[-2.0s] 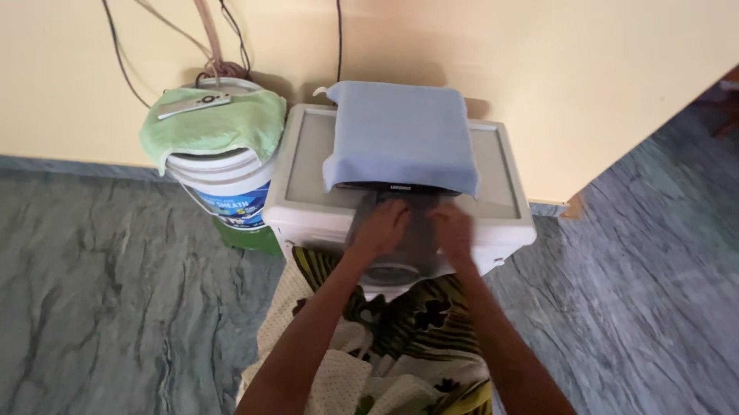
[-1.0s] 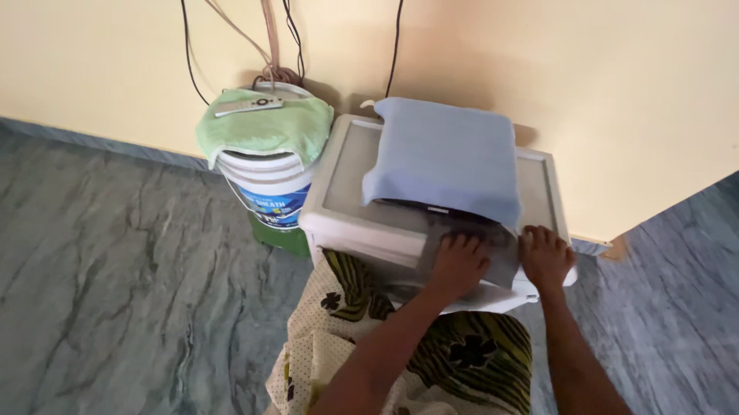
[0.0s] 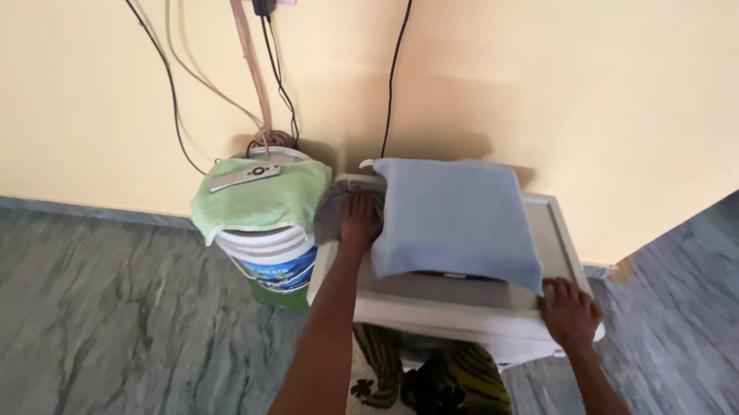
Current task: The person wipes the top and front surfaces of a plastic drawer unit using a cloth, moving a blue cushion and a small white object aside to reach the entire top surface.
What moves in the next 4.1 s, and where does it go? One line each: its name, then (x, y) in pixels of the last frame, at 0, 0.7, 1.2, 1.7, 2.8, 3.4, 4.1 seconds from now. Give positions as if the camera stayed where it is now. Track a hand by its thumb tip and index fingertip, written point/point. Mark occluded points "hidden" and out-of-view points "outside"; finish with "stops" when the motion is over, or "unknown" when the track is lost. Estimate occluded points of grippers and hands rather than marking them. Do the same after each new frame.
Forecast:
dark gray cleaning cloth: (344, 207) (332, 261) (432, 313) (420, 308) (507, 310) (559, 231) (546, 305)
left hand: (380, 218)/(371, 194) (375, 284)/(369, 260) (458, 352)/(454, 311) (354, 271)/(353, 256) (368, 269)/(363, 251) (378, 273)/(370, 249) (376, 271)/(369, 251)
right hand: (540, 297)/(549, 280) (541, 293)/(548, 276) (461, 335)/(461, 313) (393, 309)/(393, 285) (489, 312)/(498, 309) (518, 224)/(520, 202) (520, 303)/(526, 289)

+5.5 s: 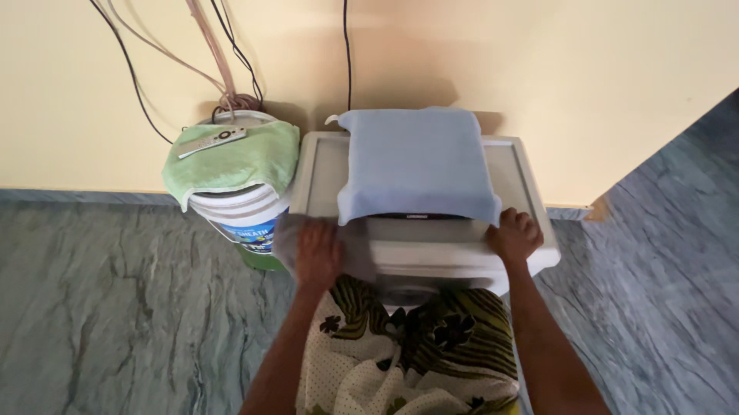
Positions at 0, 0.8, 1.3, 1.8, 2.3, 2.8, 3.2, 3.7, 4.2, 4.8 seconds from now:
dark gray cleaning cloth: (323, 244) (315, 167) (307, 198) (343, 247) (387, 250) (387, 256) (434, 251) (460, 248) (402, 246) (505, 244)
left hand: (339, 244)/(332, 229) (347, 160)/(348, 142) (335, 208)/(339, 179) (384, 243)/(370, 218) (416, 253)/(405, 239) (419, 259)/(406, 253) (451, 258)/(450, 234) (325, 225)/(333, 216) (345, 220)/(333, 206) (344, 223)/(336, 210)
right hand: (493, 230)/(509, 212) (491, 229)/(508, 216) (491, 227)/(506, 210) (490, 225)/(505, 214) (491, 226)/(504, 216) (490, 230)/(504, 218) (509, 234)/(516, 225) (444, 244)/(449, 235) (380, 249)/(388, 238) (490, 236)/(494, 222)

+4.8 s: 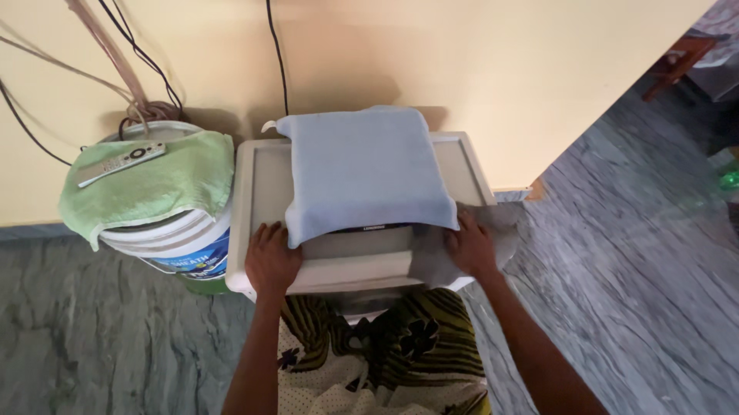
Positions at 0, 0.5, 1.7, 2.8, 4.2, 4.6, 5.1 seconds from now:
dark gray cleaning cloth: (464, 242) (470, 184) (449, 244) (366, 263) (357, 266) (420, 253) (352, 267)
right hand: (449, 235)/(451, 220) (434, 179)/(435, 155) (419, 251)/(430, 236) (336, 275)/(327, 251) (317, 269)/(320, 246) (421, 250)/(432, 242) (329, 268)/(341, 255)

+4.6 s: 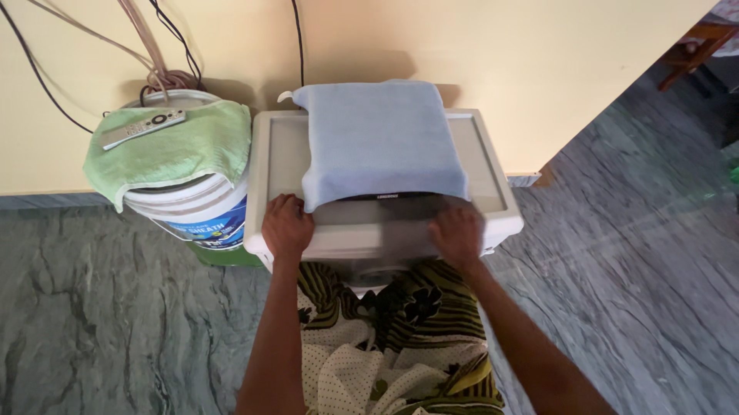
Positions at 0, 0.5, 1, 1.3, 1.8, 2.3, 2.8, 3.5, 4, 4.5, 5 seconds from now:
dark gray cleaning cloth: (430, 228) (364, 239) (359, 235) (319, 232) (280, 161) (278, 145) (280, 183) (407, 235) (329, 230) (392, 237) (432, 222)
left hand: (303, 207)/(301, 206) (301, 210)/(300, 206) (357, 253)/(350, 235) (324, 239)/(304, 215) (298, 176)/(299, 149) (304, 150)/(300, 129) (318, 209)/(297, 180) (419, 257)/(414, 235) (347, 234)/(322, 218) (312, 236)/(307, 228) (309, 206)/(297, 183)
right hand: (431, 225)/(442, 218) (342, 238)/(353, 227) (460, 213)/(465, 207) (469, 204)/(478, 182) (465, 202)/(476, 183) (457, 206)/(471, 184) (462, 202)/(473, 187) (464, 200)/(473, 187) (465, 199)/(472, 188) (450, 211)/(446, 210) (387, 228)/(396, 217)

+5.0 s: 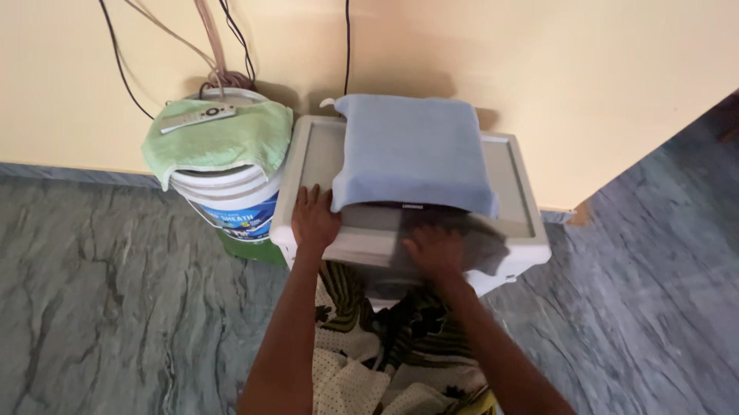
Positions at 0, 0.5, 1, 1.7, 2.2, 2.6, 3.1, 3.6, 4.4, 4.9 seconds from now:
dark gray cleaning cloth: (453, 242) (462, 248) (441, 243) (515, 206) (510, 194) (511, 223) (453, 255) (429, 252) (447, 249) (402, 249)
left hand: (336, 211)/(328, 189) (336, 211)/(329, 192) (335, 213)/(329, 195) (334, 217)/(331, 198) (331, 216)/(331, 202) (331, 218)/(329, 203) stops
right hand: (407, 242)/(418, 233) (419, 241)/(428, 241) (396, 247)/(404, 239) (471, 201)/(477, 174) (463, 192)/(472, 165) (472, 233)/(479, 200) (400, 267)/(416, 241) (419, 248)/(422, 234) (432, 248)/(441, 244) (387, 242)/(399, 230)

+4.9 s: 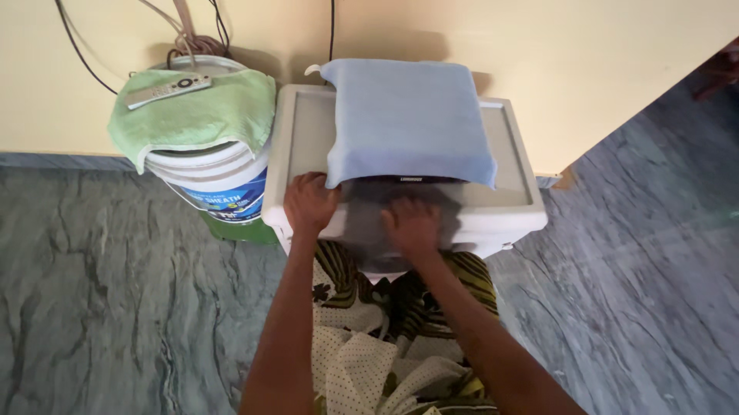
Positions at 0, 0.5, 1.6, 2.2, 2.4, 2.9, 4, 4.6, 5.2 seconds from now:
dark gray cleaning cloth: (401, 219) (396, 217) (308, 112) (309, 195) (376, 212) (323, 207) (394, 214) stops
left hand: (335, 188)/(325, 180) (412, 222)/(400, 207) (336, 123)/(335, 106) (340, 209)/(334, 191) (399, 238)/(397, 226) (341, 203)/(310, 184) (420, 213)/(389, 194) (303, 185)/(308, 185) (317, 176)/(322, 170)
right hand: (386, 213)/(397, 200) (515, 178)/(509, 182) (497, 196)/(504, 180) (497, 197)/(504, 182) (498, 191)/(504, 183) (503, 187)/(505, 183) (495, 192)/(498, 186) (374, 219)/(380, 204) (365, 216)/(376, 210)

